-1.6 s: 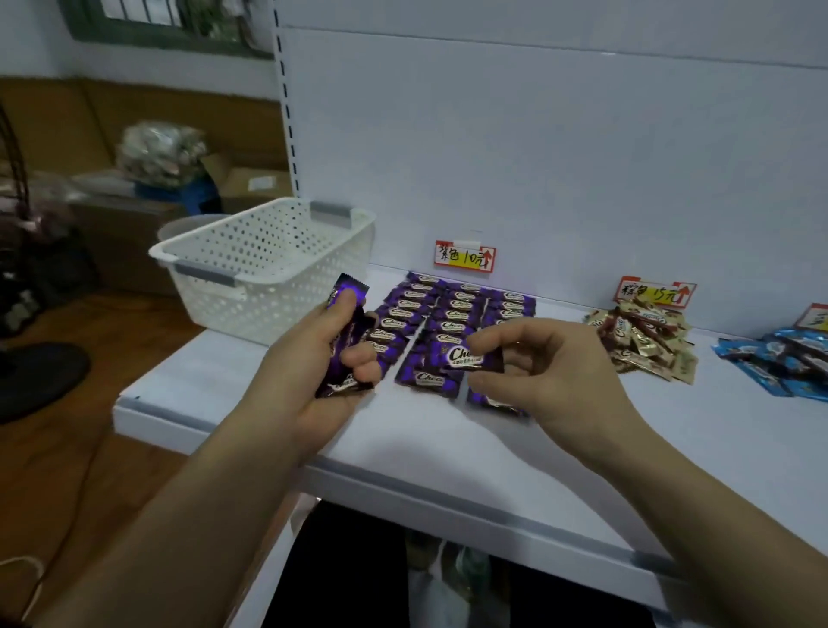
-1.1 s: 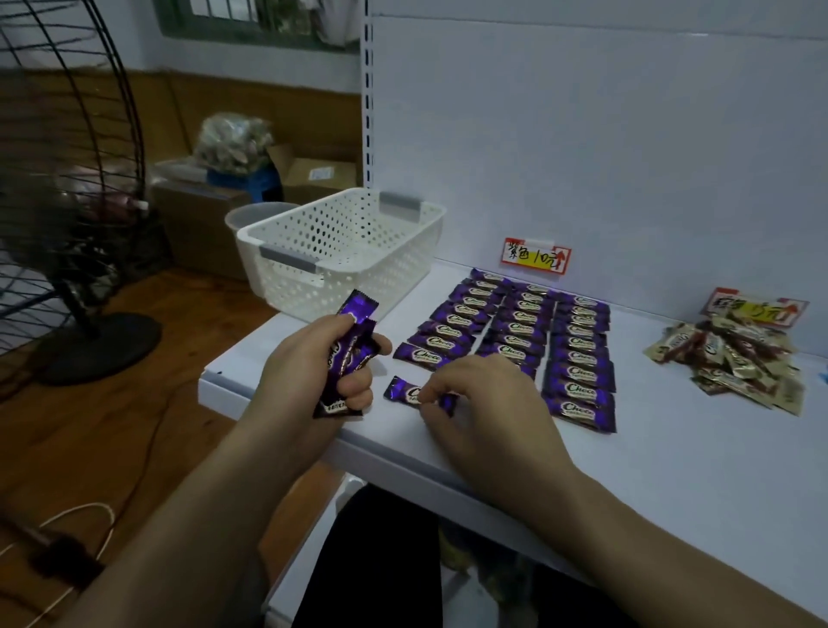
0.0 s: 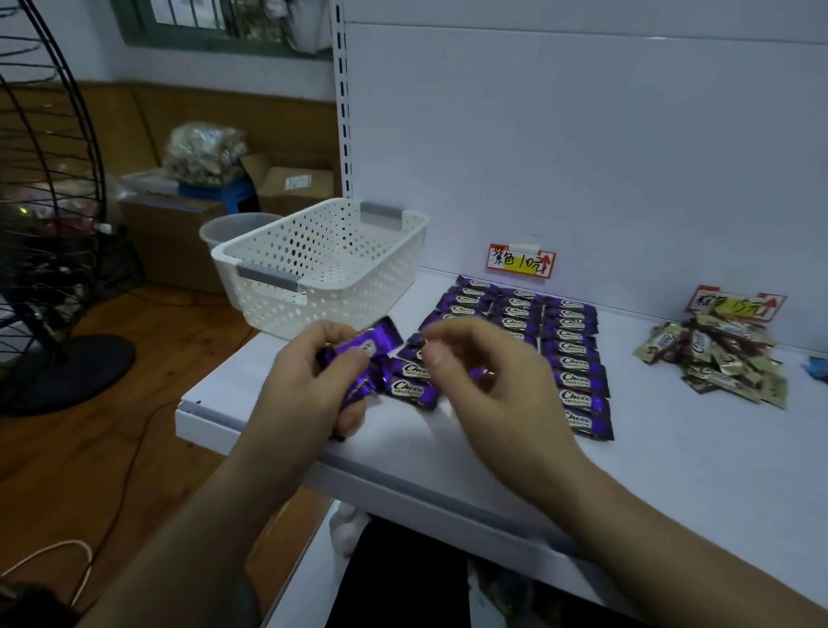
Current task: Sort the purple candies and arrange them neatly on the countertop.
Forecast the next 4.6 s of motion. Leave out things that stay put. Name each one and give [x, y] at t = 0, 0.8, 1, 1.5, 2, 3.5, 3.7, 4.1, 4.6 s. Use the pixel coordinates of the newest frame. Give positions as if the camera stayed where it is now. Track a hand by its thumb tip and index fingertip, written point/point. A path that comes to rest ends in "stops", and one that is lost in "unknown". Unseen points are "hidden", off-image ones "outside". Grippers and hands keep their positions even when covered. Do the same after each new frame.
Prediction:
purple Choco candy: [362, 343] [498, 441] [491, 435] [475, 418] [485, 416] stops
purple Choco candy: hidden [417, 349] [405, 346] [421, 351] [440, 356] [581, 451] [580, 445] [585, 445] [569, 444]
bunch of purple candies: [352, 375] [384, 352] [377, 351] [375, 360] [383, 359] [461, 419] [461, 421] [461, 424] [409, 365]
left hand: [361, 347]/[361, 352] [402, 328]/[403, 328] [387, 330]/[387, 325] [398, 338]/[398, 347] [418, 342]/[411, 350] [486, 431]/[484, 429] [485, 431]/[485, 431] [489, 430]/[493, 425] [413, 383]/[437, 342]
right hand: [430, 351]/[423, 341] [514, 462]/[511, 447] [500, 455]/[490, 442] [485, 425]/[472, 422] [505, 392]/[496, 376] [587, 459]/[563, 451] [584, 456]/[563, 444] [587, 449]/[571, 434] [509, 384]/[492, 365]

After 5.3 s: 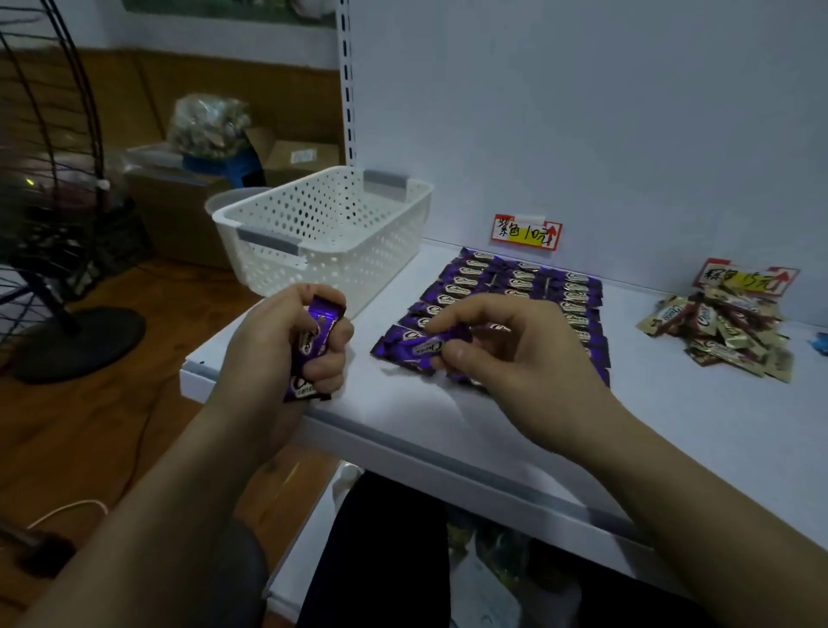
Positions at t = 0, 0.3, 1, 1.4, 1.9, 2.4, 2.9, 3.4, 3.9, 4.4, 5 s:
purple Choco candy: [427, 344] [394, 395] [385, 398] [390, 400] [382, 370] [404, 376] stops
purple Choco candy: hidden [319, 306] [327, 293] [323, 293] [335, 290] [410, 340] [504, 438] [502, 425] [488, 429] [465, 420] [470, 399]
purple Choco candy: hidden hidden hidden hidden hidden hidden [386, 364] [402, 353] [376, 328] [377, 335] [403, 336]
bunch of purple candies: [313, 350] [318, 339] [328, 324] [323, 322] [330, 320] hidden hidden hidden hidden hidden hidden
left hand: [319, 327]/[344, 303] [328, 305]/[335, 284] [325, 292]/[343, 289] [324, 294]/[335, 297] [333, 294]/[336, 289] [392, 318]/[400, 308] [414, 365]/[405, 278] [415, 355]/[405, 257] [375, 285]/[358, 239] [379, 296]/[361, 261] [406, 300]/[388, 267]
right hand: [448, 348]/[429, 329] [416, 414]/[393, 402] [390, 400]/[376, 407] [407, 404]/[390, 395] [393, 378]/[388, 385] [412, 350]/[418, 316] [507, 420]/[506, 412] [510, 425]/[501, 409] [493, 443]/[492, 425] [473, 422]/[479, 414] [472, 404]/[469, 398]

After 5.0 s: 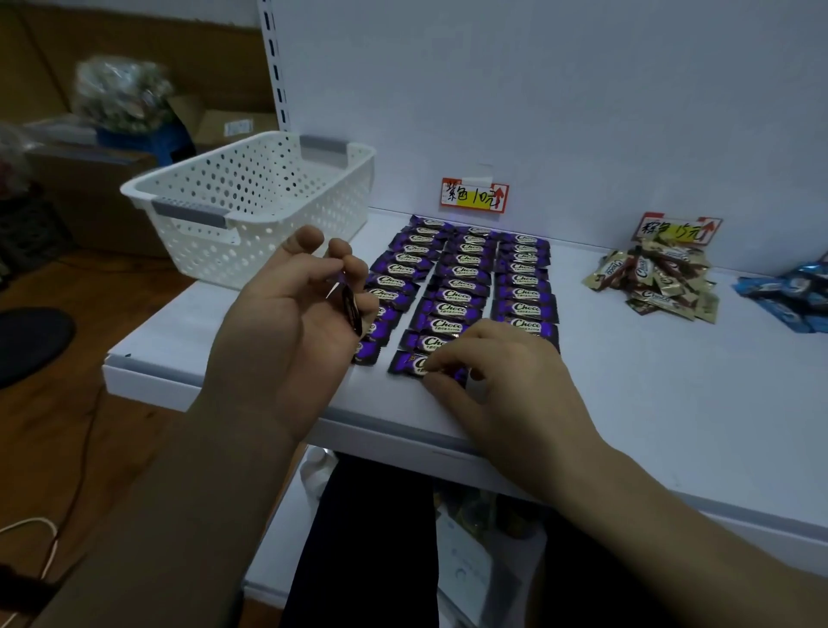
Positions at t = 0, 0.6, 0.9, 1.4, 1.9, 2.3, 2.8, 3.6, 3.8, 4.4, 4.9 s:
purple Choco candy: [424, 365] [464, 374] hidden hidden hidden hidden hidden hidden hidden hidden hidden
purple Choco candy: [351, 307] [569, 306] [569, 369] [535, 419] [544, 424] [523, 405] [517, 390] [523, 391] [523, 391] [523, 391] hidden
bunch of brown-gold candies: [656, 274] [656, 274] [656, 274] [656, 274] [656, 274] [656, 274] [656, 274] [656, 274] [656, 274] [675, 276] [672, 294]
loose pile of brown-gold candies: [659, 293] [659, 293] [659, 293] [659, 293] [659, 293] [659, 293] [659, 293] [659, 293] [659, 293] [677, 296] [678, 310]
left hand: [348, 268]/[324, 233] [463, 284]/[492, 277] [469, 342]/[488, 334] [464, 347]/[479, 342] [463, 348]/[479, 340] [460, 346]/[478, 339] [453, 353]/[472, 336] [456, 361]/[477, 335] [466, 350]/[481, 329] [721, 307]/[672, 233] [707, 312]/[683, 260]
right hand: [426, 370]/[423, 364] [575, 314]/[571, 299] [579, 368]/[562, 370] [559, 415]/[545, 408] [576, 403]/[546, 396] [542, 412]/[531, 405] [535, 402]/[521, 392] [578, 396]/[578, 397] [612, 381]/[607, 378] [747, 270]/[715, 253] [740, 286]/[692, 278]

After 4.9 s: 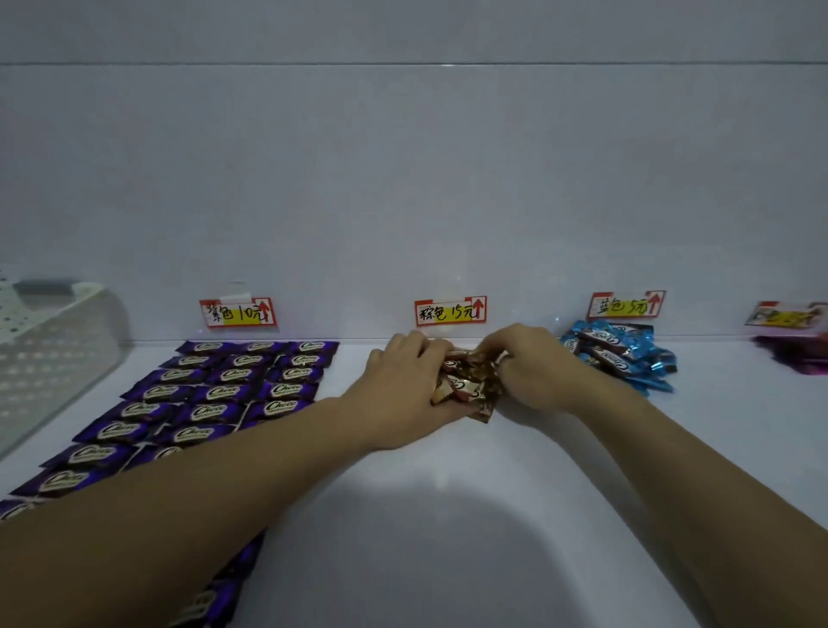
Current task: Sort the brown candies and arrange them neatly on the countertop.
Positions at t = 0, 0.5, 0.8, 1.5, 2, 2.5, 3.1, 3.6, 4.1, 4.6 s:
bunch of brown-gold candies: [466, 377] [471, 413] [427, 361] [304, 353] [265, 323] [263, 326] [275, 337] [286, 364] [277, 352] [272, 352]
loose pile of brown-gold candies: [471, 395] [474, 436] [446, 445] stops
brown-gold Choco candy: hidden [444, 354] [441, 353] [435, 350] [404, 345] [395, 360] hidden hidden hidden [339, 337]
brown-gold Choco candy: hidden hidden hidden hidden hidden hidden hidden [347, 378] [365, 357] [460, 357]
brown-gold Choco candy: hidden hidden hidden hidden hidden hidden hidden [334, 334] [314, 313] [309, 314]
left hand: [477, 402]/[457, 344] [472, 436]/[467, 386] [442, 376]/[435, 376] [350, 346]/[351, 362] [287, 326]/[279, 352] [286, 330]/[283, 349] [300, 345]/[302, 354] [321, 349]/[337, 353] [305, 337]/[319, 349] [299, 332]/[312, 346]
right hand: [510, 364]/[473, 360] [525, 380]/[495, 400] [502, 369]/[489, 380] [458, 351]/[446, 348] [407, 328]/[397, 318] [409, 355]/[396, 357] [359, 334]/[347, 307] [340, 351]/[334, 341] [383, 367]/[364, 347] [466, 349]/[457, 349]

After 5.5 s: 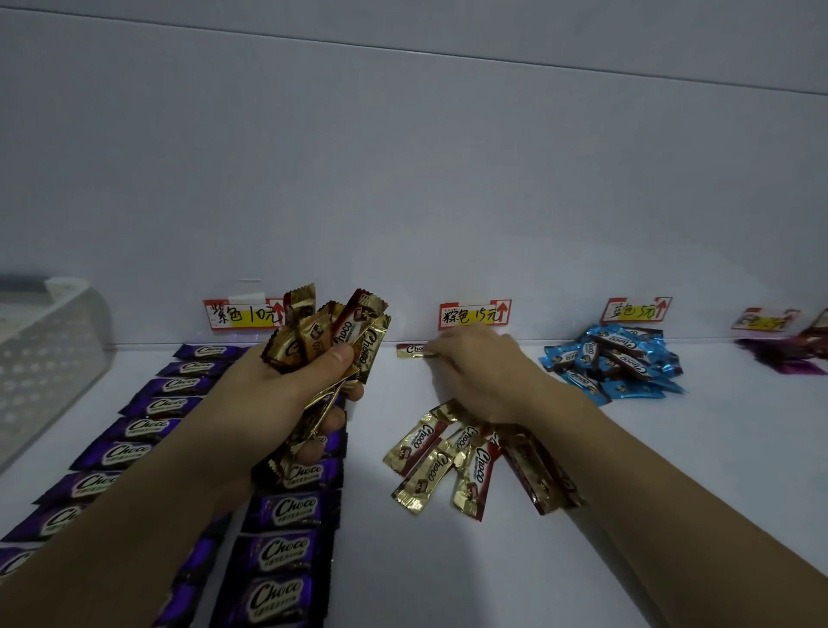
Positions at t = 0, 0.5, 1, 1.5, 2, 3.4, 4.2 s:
bunch of brown-gold candies: [323, 363] [308, 353] [321, 361] [326, 371] [319, 371] [327, 377] [343, 384]
brown-gold Choco candy: hidden hidden [447, 350] [455, 350] [466, 351] stops
brown-gold Choco candy: [367, 347] [355, 335] [370, 346] [380, 356] [471, 340] [517, 348] [517, 348]
brown-gold Choco candy: [353, 321] [338, 308] [354, 319] [361, 325] [363, 318] [370, 328] [387, 338]
pile of blue candies: [616, 363] [616, 363] [616, 363] [616, 363] [616, 363] [616, 363] [647, 363]
left hand: [349, 343]/[352, 356] [337, 333]/[348, 343] [350, 344]/[362, 358] [361, 356]/[374, 380] [361, 359]/[369, 376] [362, 368]/[370, 378] [385, 376]/[390, 389]
right hand: [437, 349]/[428, 358] [450, 346]/[432, 334] [473, 369]/[452, 351] [405, 333]/[397, 309] [479, 337]/[477, 325] [601, 290]/[586, 290] [578, 330]/[578, 318]

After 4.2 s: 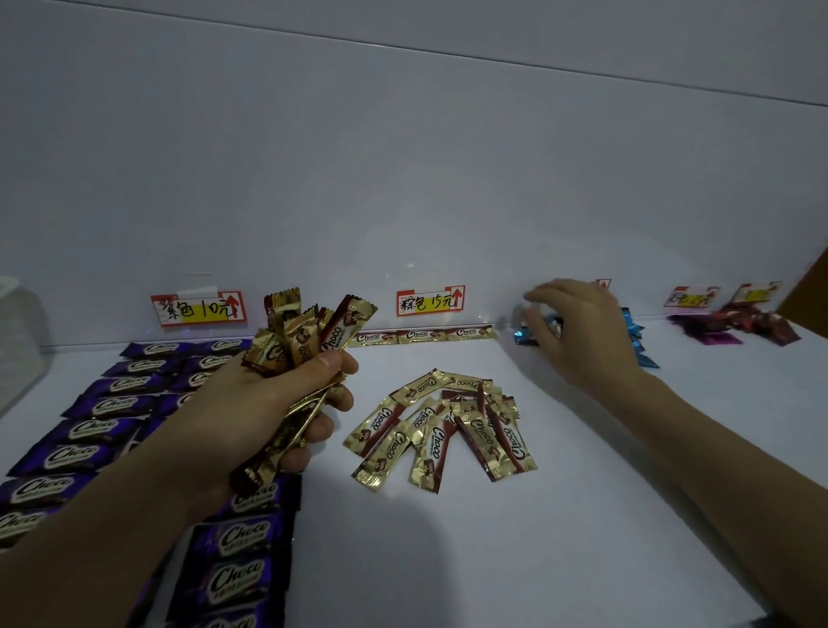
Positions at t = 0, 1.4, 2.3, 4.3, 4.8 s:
bunch of brown-gold candies: [300, 373] [262, 370] [312, 400] [303, 406] [301, 400]
brown-gold Choco candy: [343, 325] [367, 353] [378, 352] stops
brown-gold Choco candy: hidden hidden [351, 321] [424, 360] [447, 346]
left hand: [342, 362]/[349, 375] [304, 319]/[324, 330] [337, 343]/[378, 356] [321, 356]/[370, 358] unknown
right hand: [526, 312]/[526, 301] [385, 348]/[367, 348] [363, 298]/[348, 287] [435, 349]/[411, 330] [452, 346]/[445, 346]

